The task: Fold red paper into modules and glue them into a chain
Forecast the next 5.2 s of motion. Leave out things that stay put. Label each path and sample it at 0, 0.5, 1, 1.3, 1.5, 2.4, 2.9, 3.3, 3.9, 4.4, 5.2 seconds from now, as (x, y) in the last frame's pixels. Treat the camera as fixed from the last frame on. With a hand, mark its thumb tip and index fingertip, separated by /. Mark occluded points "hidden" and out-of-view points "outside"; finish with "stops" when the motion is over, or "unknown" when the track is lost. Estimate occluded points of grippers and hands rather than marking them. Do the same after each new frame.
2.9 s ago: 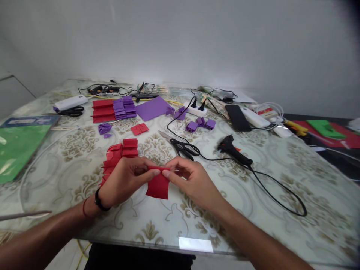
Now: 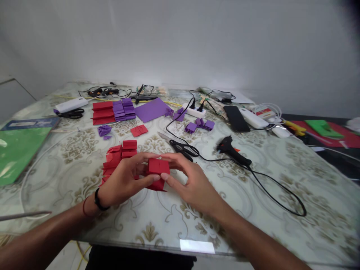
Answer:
red paper piece: (158, 172) (158, 176) (160, 178) (161, 177) (162, 179) (166, 179) (161, 173) (160, 170) (163, 182) (162, 182) (158, 182)
left hand: (160, 176)/(160, 157) (152, 168)/(159, 165) (156, 171)/(156, 168) (159, 178)/(157, 169) (160, 179)/(158, 170) (161, 184)/(161, 161) (154, 169)/(153, 157) (153, 164)/(152, 155) (160, 177)/(161, 175) (160, 172)/(167, 167) (157, 173)/(162, 169)
right hand: (162, 174)/(159, 158) (163, 173)/(158, 162) (165, 173)/(159, 159) (164, 171)/(160, 162) (167, 168)/(161, 163) (172, 170)/(173, 168) (176, 168)/(177, 168) (170, 167)/(170, 164) (163, 172)/(163, 172) (165, 170)/(164, 169) (170, 171)/(161, 172)

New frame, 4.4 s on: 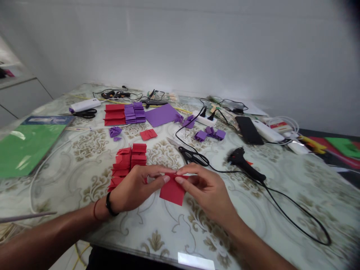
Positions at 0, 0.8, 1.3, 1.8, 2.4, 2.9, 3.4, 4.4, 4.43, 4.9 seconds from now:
red paper piece: (173, 189) (170, 188) (171, 178) (170, 178) (170, 193) (169, 192) (169, 193) (166, 187) (166, 187) (166, 184)
left hand: (170, 178)/(178, 174) (169, 179)/(173, 176) (166, 176)/(171, 175) (170, 175)/(164, 179) (174, 188)/(155, 197) (172, 188)/(153, 195) (170, 190)/(155, 198) (169, 185)/(153, 192) (169, 184)/(153, 192) (169, 180)/(154, 190)
right hand: (176, 177)/(175, 176) (182, 179)/(174, 179) (182, 171)/(183, 165) (175, 179)/(186, 182) (170, 183)/(176, 186) (167, 186)/(178, 188) (168, 183)/(171, 188) (168, 183)/(175, 195) stops

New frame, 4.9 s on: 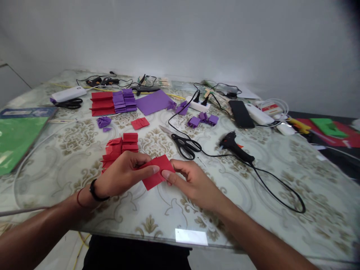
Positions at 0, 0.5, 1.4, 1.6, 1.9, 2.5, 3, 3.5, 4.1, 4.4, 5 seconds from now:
red paper piece: (157, 172) (158, 182) (158, 179) (156, 173) (157, 169) (159, 175) (160, 175) (160, 169) (152, 165) (152, 166) (156, 172)
left hand: (160, 168)/(145, 178) (161, 180)/(144, 188) (161, 177)/(146, 186) (160, 170)/(145, 181) (159, 169)/(162, 169) (159, 178)/(165, 182) (160, 180)/(163, 184) (160, 169)/(159, 169) (157, 163)/(153, 158) (158, 166)/(156, 157) (162, 175)/(163, 162)
right hand: (158, 173)/(167, 184) (160, 175)/(166, 183) (161, 175)/(168, 185) (160, 175)/(170, 184) (164, 171)/(168, 178) (170, 177)/(165, 182) (169, 177)/(163, 182) (167, 169)/(169, 175) (160, 184)/(160, 167) (157, 188)/(158, 184) (159, 183)/(161, 184)

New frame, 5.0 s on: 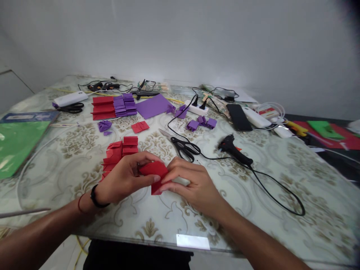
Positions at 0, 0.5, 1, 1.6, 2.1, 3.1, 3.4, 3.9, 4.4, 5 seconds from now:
red paper piece: (155, 175) (165, 160) (164, 160) (162, 172) (161, 176) (161, 178) (161, 180) (160, 182) (156, 171) (155, 172)
left hand: (161, 178)/(162, 165) (154, 176)/(163, 170) (157, 168)/(156, 172) (163, 176)/(160, 174) (162, 174)/(160, 178) (163, 177)/(152, 187) (162, 179)/(156, 187) (162, 182)/(154, 189) (160, 170)/(157, 179) (161, 172)/(152, 180)
right hand: (158, 185)/(161, 187) (169, 166)/(166, 170) (167, 167)/(170, 170) (163, 170)/(166, 163) (161, 171)/(164, 173) (163, 170)/(168, 179) (162, 171)/(169, 181) (163, 170)/(169, 182) (158, 175)/(163, 185) (155, 180)/(160, 185)

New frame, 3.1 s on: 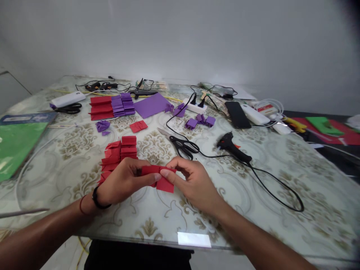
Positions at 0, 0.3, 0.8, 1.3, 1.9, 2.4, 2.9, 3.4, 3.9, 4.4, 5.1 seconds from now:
red paper piece: (159, 177) (159, 179) (159, 181) (154, 170) (154, 172) (154, 167) (157, 175) (157, 182) (154, 170) (155, 171) (157, 176)
left hand: (161, 176)/(151, 186) (160, 178)/(155, 187) (161, 181)/(153, 189) (159, 169)/(155, 178) (160, 171)/(151, 180) (158, 168)/(155, 171) (158, 176)/(162, 173) (158, 182)/(162, 180) (159, 170)/(151, 177) (159, 171)/(149, 180) (160, 170)/(148, 185)
right hand: (161, 169)/(167, 178) (161, 171)/(167, 180) (161, 169)/(167, 181) (156, 174)/(162, 184) (153, 179)/(158, 184) (162, 175)/(162, 173) (171, 177)/(165, 178) (173, 185)/(169, 189) (158, 172)/(167, 181) unknown

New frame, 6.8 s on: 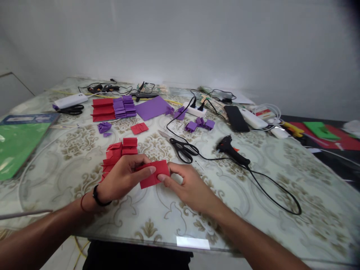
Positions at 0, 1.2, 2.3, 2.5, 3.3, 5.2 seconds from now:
red paper piece: (154, 173) (155, 175) (157, 180) (158, 182) (157, 179) (160, 177)
left hand: (158, 168)/(152, 177) (158, 171)/(158, 176) (159, 174)/(161, 176) (160, 175)/(162, 178) (161, 180)/(143, 189) (158, 173)/(141, 186)
right hand: (157, 174)/(161, 182) (157, 174)/(166, 184) (162, 173)/(163, 181) (163, 175)/(164, 182) (160, 178)/(167, 185) (160, 177)/(172, 186)

